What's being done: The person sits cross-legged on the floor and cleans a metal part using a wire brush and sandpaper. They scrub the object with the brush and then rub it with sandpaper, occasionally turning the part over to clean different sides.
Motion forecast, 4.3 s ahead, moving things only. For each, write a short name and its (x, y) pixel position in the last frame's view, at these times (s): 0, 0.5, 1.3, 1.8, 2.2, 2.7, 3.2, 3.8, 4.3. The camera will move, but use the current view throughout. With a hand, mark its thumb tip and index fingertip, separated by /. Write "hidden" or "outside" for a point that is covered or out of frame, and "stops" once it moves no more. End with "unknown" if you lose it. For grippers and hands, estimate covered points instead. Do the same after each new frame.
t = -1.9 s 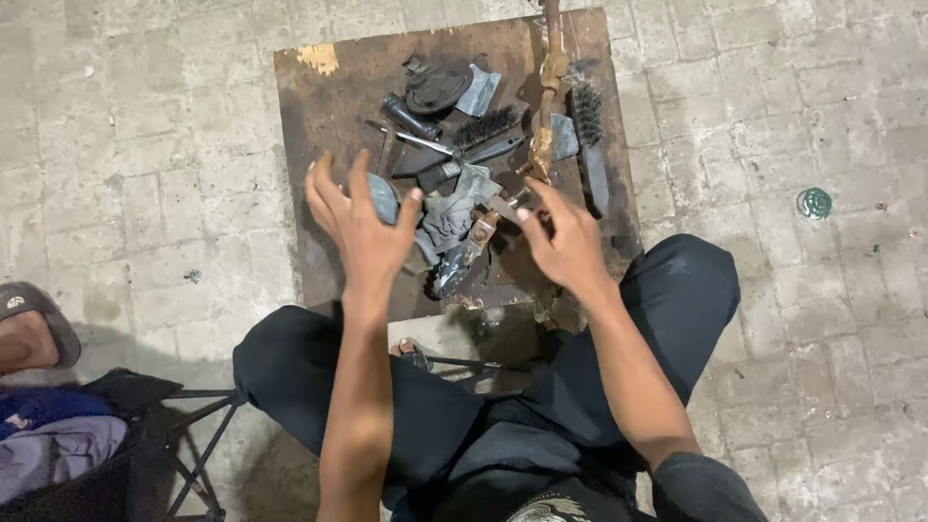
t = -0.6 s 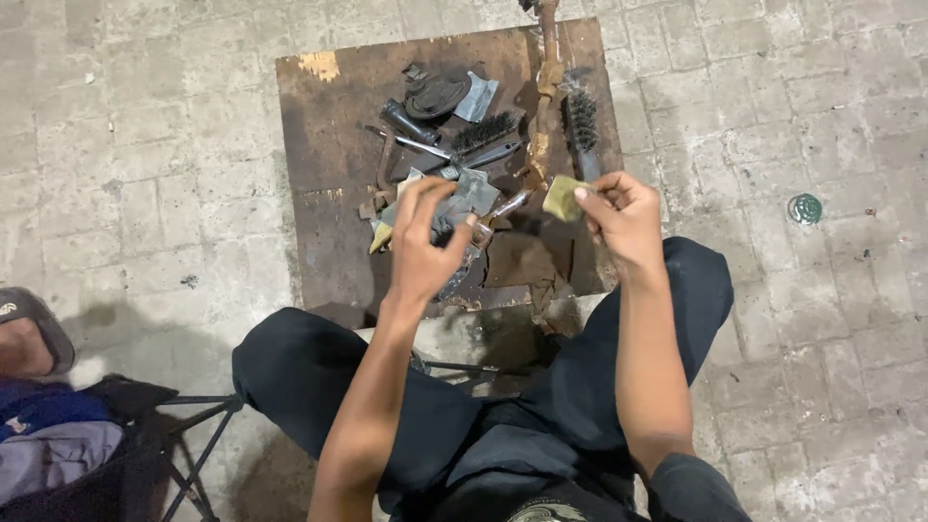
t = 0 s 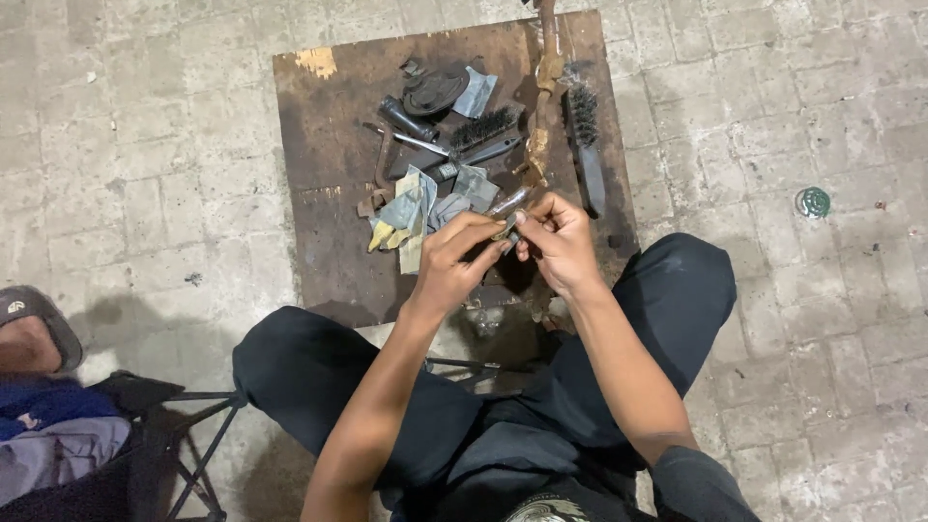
small folded sandpaper piece: (510, 229) (497, 231) (494, 228) (492, 249) (469, 225) (491, 228) (492, 222) (496, 232) (511, 209)
left hand: (505, 239)/(504, 228) (501, 244)/(493, 207) (486, 239)/(487, 218) (489, 254)/(483, 259) (475, 224)/(462, 206) (483, 236)/(476, 227) (482, 241)/(478, 226) stops
right hand: (519, 215)/(530, 223) (506, 232)/(511, 227) (501, 238)/(494, 220) (501, 263)/(492, 250) (543, 255)/(536, 245) (919, 212)/(922, 213) (517, 208)/(516, 197) (507, 238)/(509, 225) (520, 217)/(513, 208)

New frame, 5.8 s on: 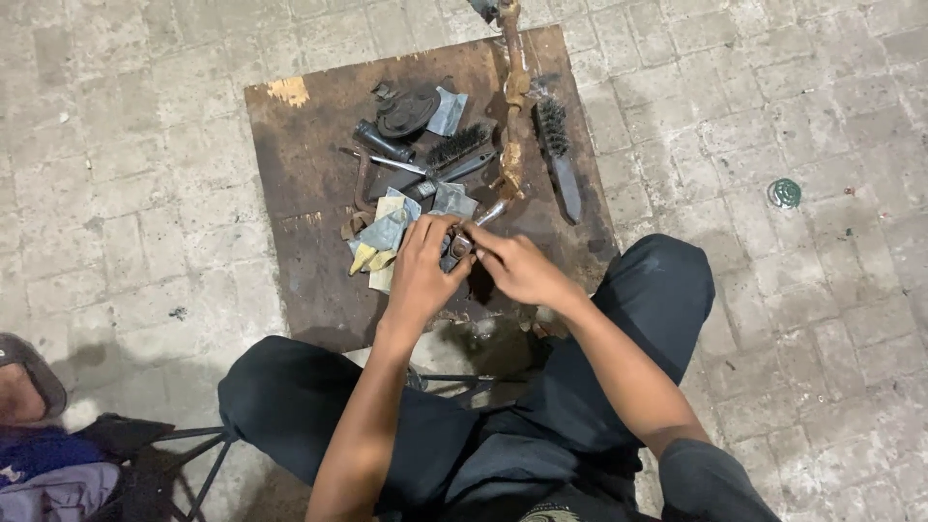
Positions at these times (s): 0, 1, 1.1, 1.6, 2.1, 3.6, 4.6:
left hand: (468, 258)/(460, 225) (465, 260)/(460, 217) (465, 260)/(462, 217) (465, 261)/(462, 217) (465, 251)/(465, 228) (463, 256)/(461, 246) (461, 258)/(452, 253)
right hand: (487, 257)/(462, 225) (486, 249)/(470, 220) (487, 247)/(467, 220) (494, 248)/(471, 210) (487, 247)/(460, 218) (476, 249)/(461, 224) (494, 241)/(474, 211)

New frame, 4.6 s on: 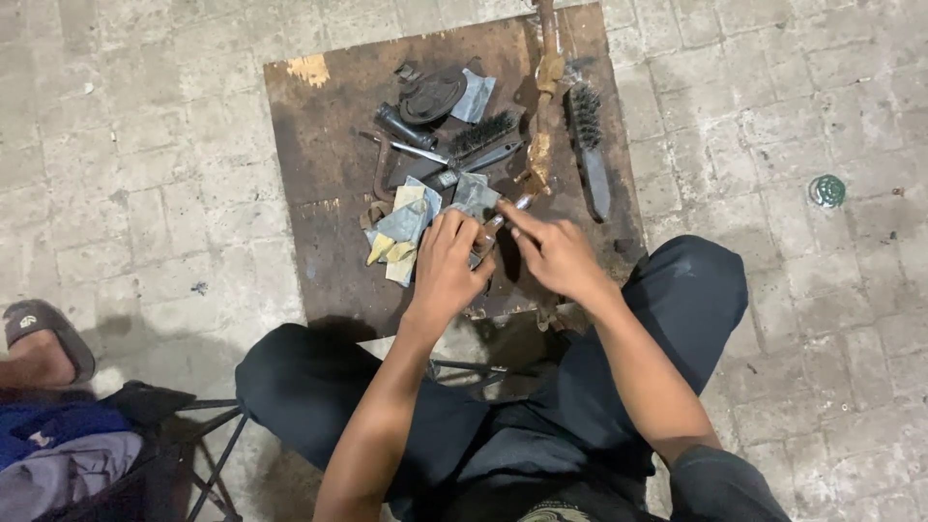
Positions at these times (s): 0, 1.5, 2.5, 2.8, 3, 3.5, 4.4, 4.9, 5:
small folded sandpaper piece: (502, 209) (492, 220) hidden hidden hidden (492, 226) (536, 219) (520, 224) (530, 216)
right hand: (520, 238)/(501, 207) (499, 228)/(493, 227) (506, 219)/(515, 225) (511, 216)/(521, 227) (506, 222)/(503, 228) (501, 245)/(490, 223) (537, 233)/(535, 211) (520, 235)/(517, 225) (533, 224)/(526, 216)

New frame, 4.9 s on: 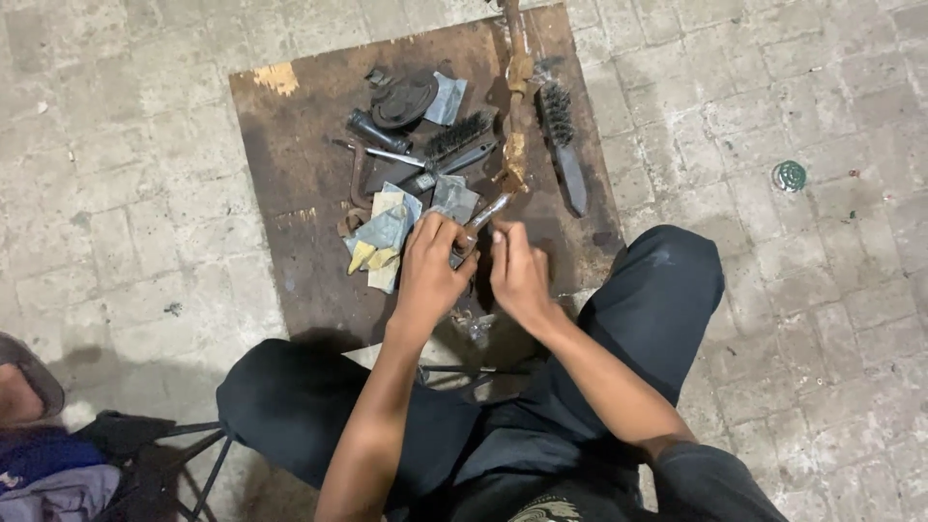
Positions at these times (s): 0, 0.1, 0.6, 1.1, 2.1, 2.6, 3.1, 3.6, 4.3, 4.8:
small folded sandpaper piece: (497, 226) (506, 217) (509, 209) (503, 221) hidden hidden (510, 275) (524, 242) (509, 220) (513, 216)
left hand: (473, 254)/(462, 251) (472, 251)/(463, 252) (474, 251)/(462, 253) (474, 250)/(462, 254) (471, 252)/(463, 237) (469, 255)/(462, 213) (468, 258)/(462, 213) (463, 253)/(462, 225) (468, 247)/(470, 218) (469, 252)/(472, 223)
right hand: (498, 237)/(494, 228) (509, 226)/(502, 218) (512, 216)/(506, 210) (506, 225)/(501, 220) (488, 233)/(483, 228) (497, 251)/(498, 257) (533, 284)/(530, 283) (542, 237)/(544, 257) (498, 224)/(497, 216) (511, 213)/(507, 209)

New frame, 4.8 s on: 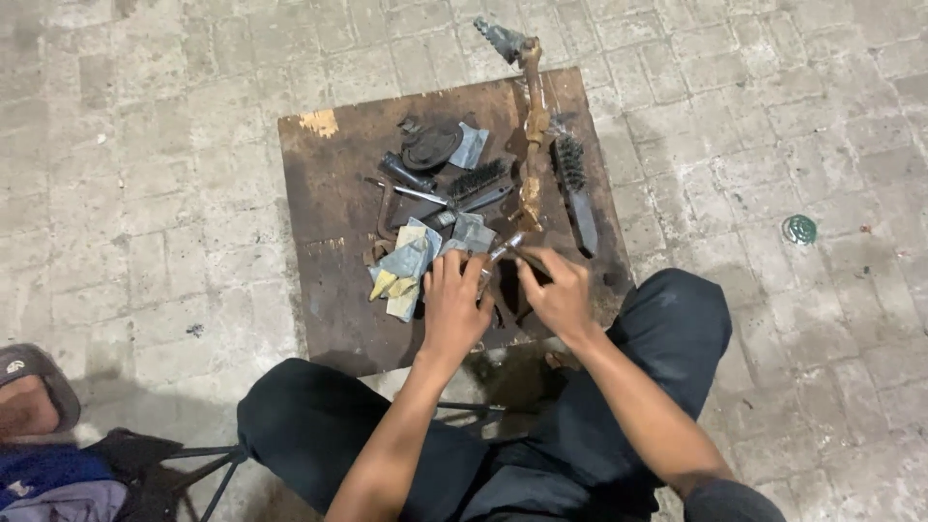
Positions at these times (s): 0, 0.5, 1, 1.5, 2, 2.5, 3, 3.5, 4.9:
small folded sandpaper piece: (525, 260) (512, 260) (512, 259) (505, 263) (498, 272) (497, 272) (499, 270) (533, 264) (530, 268)
right hand: (523, 257)/(519, 253) (512, 264)/(508, 264) (513, 263)/(509, 262) (507, 265)/(503, 263) (494, 278)/(493, 270) (499, 273)/(496, 269) (501, 269)/(498, 267) (525, 248)/(521, 255) (522, 256)/(516, 256)

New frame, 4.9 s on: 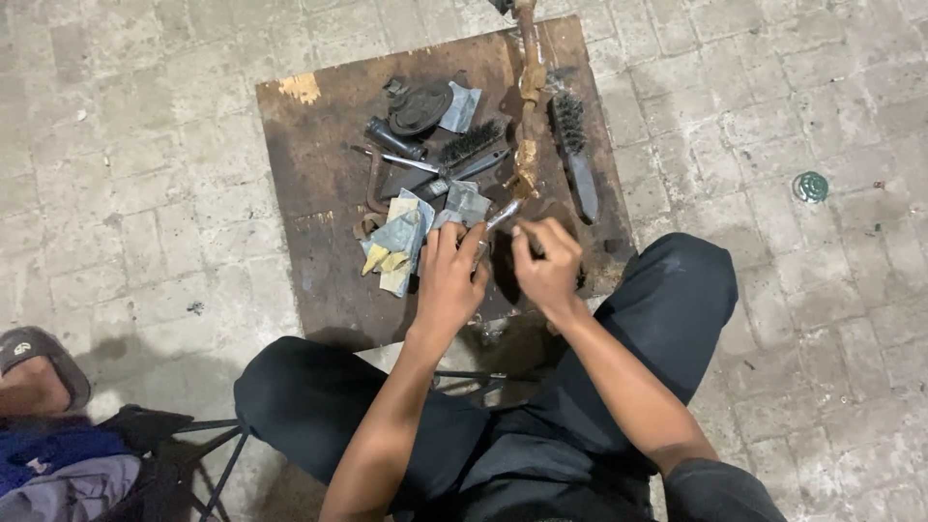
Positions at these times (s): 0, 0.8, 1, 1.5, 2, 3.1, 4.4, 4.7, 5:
small folded sandpaper piece: (528, 238) (536, 230) (491, 245) (523, 236) (512, 234) (508, 236) (521, 263) (531, 269) (551, 259)
right hand: (520, 226)/(514, 226) (532, 217)/(521, 219) (493, 247)/(485, 244) (516, 228)/(510, 226) (507, 231)/(501, 231) (504, 238)/(498, 237) (522, 267)/(521, 264) (526, 273)/(528, 278) (539, 264)/(534, 269)

